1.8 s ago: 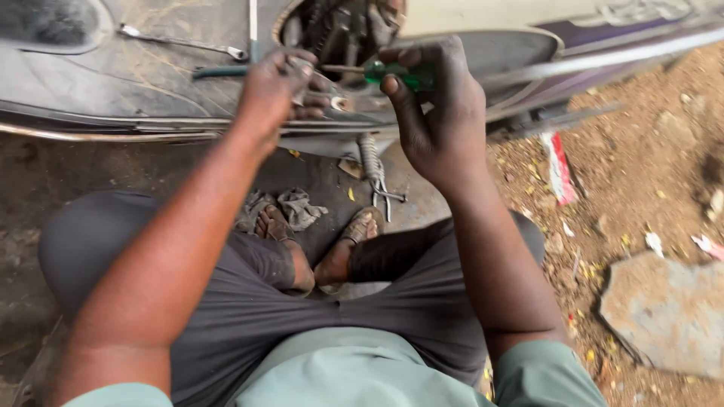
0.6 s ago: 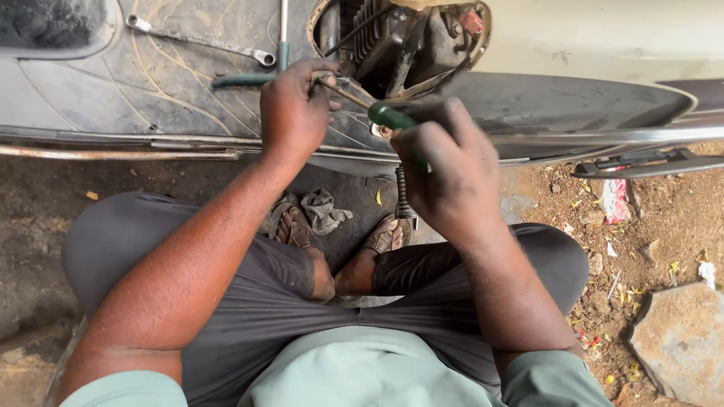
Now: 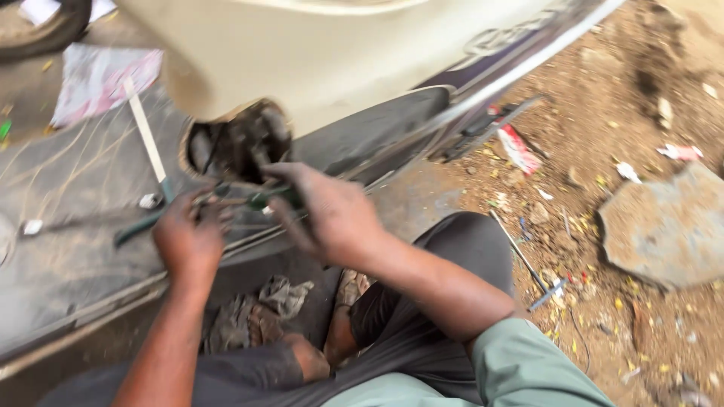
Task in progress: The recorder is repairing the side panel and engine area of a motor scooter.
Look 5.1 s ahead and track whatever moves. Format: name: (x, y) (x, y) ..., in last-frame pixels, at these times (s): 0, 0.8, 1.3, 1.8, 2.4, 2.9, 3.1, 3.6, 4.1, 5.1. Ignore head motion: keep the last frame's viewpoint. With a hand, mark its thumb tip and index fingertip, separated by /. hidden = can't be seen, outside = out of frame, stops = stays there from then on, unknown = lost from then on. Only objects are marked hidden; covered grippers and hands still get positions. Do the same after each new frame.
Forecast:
green-handled screwdriver: (256, 201) (276, 198) (268, 201) (270, 200) (267, 203) (268, 203) (269, 201) (267, 202) (264, 204) (265, 208)
small grey metal engine part: (204, 206) (190, 201) (194, 201) (193, 201) (193, 202) (193, 201) (193, 200) (190, 202) (192, 203) (196, 204)
left hand: (217, 199)/(214, 188) (210, 198)/(196, 179) (207, 201)/(204, 185) (209, 197)/(205, 186) (204, 201)/(202, 187) (205, 202)/(201, 187) (202, 203)/(201, 188) (201, 203)/(200, 187) (200, 205)/(199, 189) (208, 203)/(204, 190)
right hand: (272, 205)/(282, 156) (286, 210)/(295, 154) (286, 211)/(298, 154) (285, 217)/(298, 151) (283, 212)/(295, 156) (284, 213)/(298, 156) (284, 221)/(299, 151) (285, 217)/(286, 159) (282, 217)/(287, 161) (280, 216)/(293, 163)

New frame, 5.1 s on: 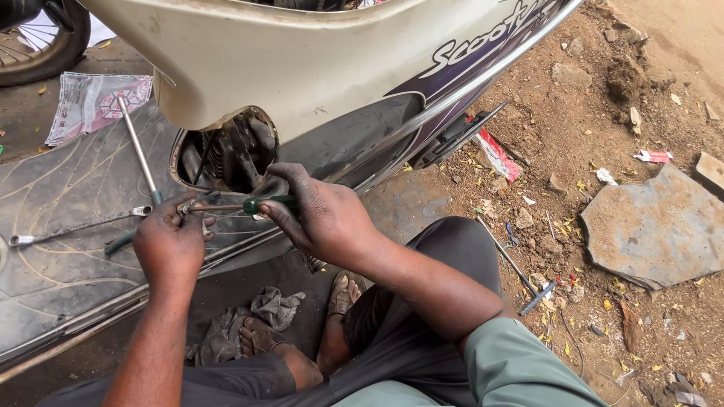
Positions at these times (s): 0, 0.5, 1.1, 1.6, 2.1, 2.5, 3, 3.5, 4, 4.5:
green-handled screwdriver: (249, 207) (249, 206) (266, 209) (353, 224) (351, 222) (350, 225) (350, 228) (322, 217) (281, 201) (279, 208)
small grey metal engine part: (185, 209) (185, 209) (190, 208) (243, 219) (249, 223) (257, 228) (242, 220) (256, 234) (259, 223) (259, 224)
left hand: (198, 207)/(193, 195) (198, 206)/(195, 194) (203, 206)/(200, 196) (250, 227)/(251, 202) (254, 237)/(259, 210) (259, 244)/(272, 225) (227, 212)/(246, 205) (241, 220)/(253, 218) (254, 216)/(264, 202) (257, 216)/(267, 205)
right hand: (264, 214)/(275, 163) (266, 213)/(274, 165) (270, 218)/(275, 189) (248, 234)/(259, 211) (260, 235)/(258, 205) (258, 243)/(259, 215) (258, 242)/(251, 206) (268, 233)/(252, 203) (290, 194)/(303, 179) (288, 203)/(299, 188)

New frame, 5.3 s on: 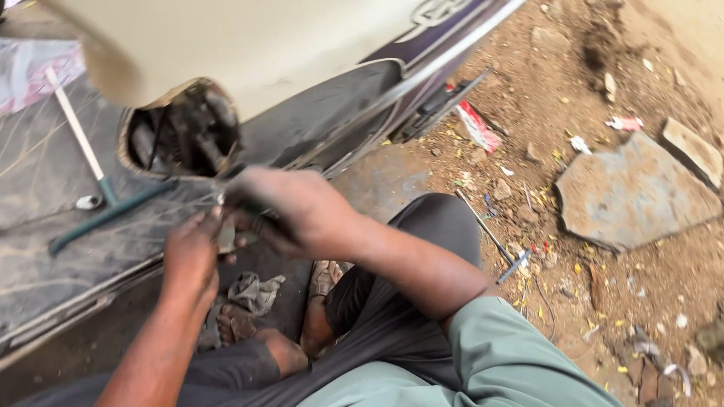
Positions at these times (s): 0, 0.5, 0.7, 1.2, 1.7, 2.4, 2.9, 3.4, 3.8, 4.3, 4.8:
green-handled screwdriver: (258, 215) (243, 202) (239, 203) (235, 203) (237, 202) (236, 200) (238, 199) (240, 199) (237, 199) (236, 202) (231, 204)
small grey metal engine part: (226, 234) (198, 231) (191, 230) (183, 232) (185, 231) (188, 228) (189, 228) (189, 229) (189, 229) (188, 228) (196, 227)
left hand: (218, 214)/(232, 215) (189, 211)/(204, 210) (183, 210)/(196, 207) (172, 210)/(186, 207) (174, 211)/(189, 207) (178, 209)/(191, 203) (178, 208)/(191, 203) (178, 208)/(193, 203) (176, 206)/(192, 204) (177, 210)/(192, 203) (184, 210)/(197, 205)
right hand: (239, 224)/(231, 200) (247, 227)/(239, 165) (242, 219)/(247, 162) (242, 210)/(249, 158) (236, 214)/(247, 161) (239, 226)/(238, 147) (245, 217)/(240, 145) (246, 217)/(240, 150) (242, 215)/(244, 154) (239, 218)/(240, 151) (237, 219)/(238, 145)

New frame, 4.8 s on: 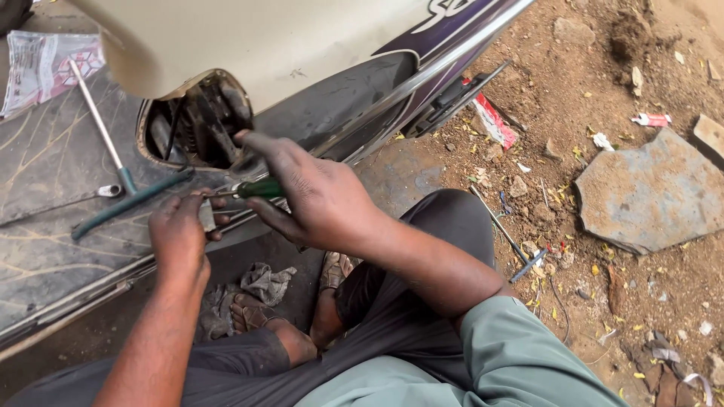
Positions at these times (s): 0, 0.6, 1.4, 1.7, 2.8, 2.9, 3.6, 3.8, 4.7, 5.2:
green-handled screwdriver: (242, 190) (239, 195) (234, 198) (254, 197) (349, 205) (350, 203) (350, 204) (352, 203) (350, 201) (335, 214)
small grey metal engine part: (207, 214) (212, 214) (213, 214) (214, 212) (245, 221) (249, 221) (248, 220) (251, 219) (252, 218) (228, 205)
left hand: (196, 196)/(209, 192) (203, 195)/(214, 192) (204, 198)/(217, 195) (206, 195)/(220, 193) (238, 201)/(253, 197) (237, 201)/(253, 197) (235, 201)/(253, 199) (236, 199)/(253, 199) (234, 197)/(254, 199) (213, 198)/(230, 182)
right hand: (247, 206)/(250, 131) (254, 204)/(251, 146) (243, 214)/(245, 152) (250, 202)/(275, 185) (251, 213)/(246, 190) (251, 209)/(256, 188) (251, 215)/(246, 192) (255, 210)/(262, 191) (253, 206)/(256, 189) (246, 223)/(241, 208)

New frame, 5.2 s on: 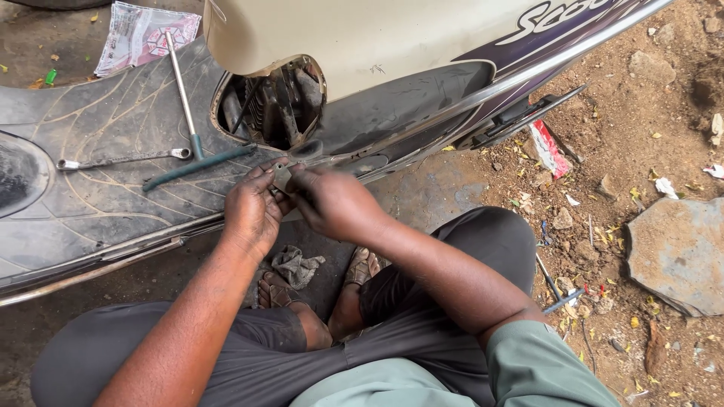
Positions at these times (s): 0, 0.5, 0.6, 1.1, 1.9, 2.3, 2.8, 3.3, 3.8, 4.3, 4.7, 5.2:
green-handled screwdriver: (381, 206) (364, 215) (365, 217) (364, 220) (350, 249) (353, 272) (358, 275) (360, 277) (359, 275) hidden hidden hidden
small grey metal engine part: (282, 181) (285, 178) (288, 180) (288, 183) (278, 127) hidden hidden hidden hidden hidden hidden hidden
left hand: (268, 172)/(285, 159) (273, 176)/(289, 163) (275, 178)/(292, 166) (277, 180)/(291, 169) (279, 131)/(272, 119) (289, 84)/(286, 73) (297, 92)/(297, 74) (311, 106)/(307, 80) (322, 81)/(313, 66) (312, 81)/(295, 56) (320, 92)/(299, 65) (320, 92)/(306, 71)
right hand: (297, 200)/(295, 185) (287, 221)/(282, 193) (286, 219)/(284, 192) (291, 216)/(289, 194) (306, 219)/(307, 215) (307, 267)/(300, 264) (305, 274)/(300, 274) (309, 275)/(301, 275) (301, 273)/(295, 272) (319, 293)/(323, 278) (325, 295)/(325, 284) (320, 296)/(321, 285)

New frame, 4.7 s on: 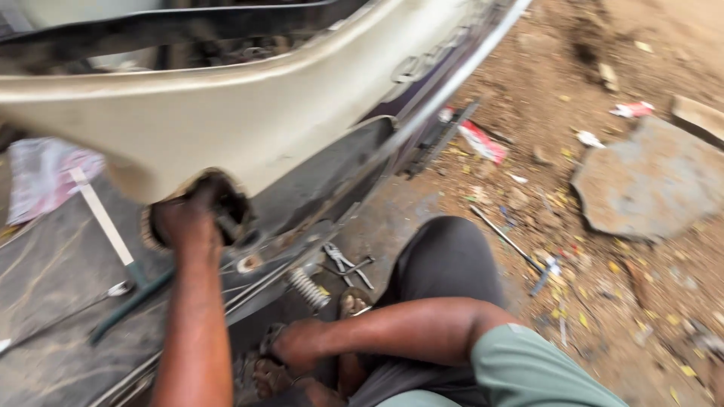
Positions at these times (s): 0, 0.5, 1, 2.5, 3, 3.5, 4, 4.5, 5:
green-handled screwdriver: hidden hidden (328, 332) hidden hidden (272, 345) stops
right hand: (299, 370)/(296, 357) (298, 369)/(296, 356) (278, 358)/(279, 354) (283, 348)/(288, 333) (276, 375)/(247, 363) (210, 190)/(182, 188) (205, 181)/(177, 173) (214, 179)/(181, 172) (204, 182)/(179, 177)

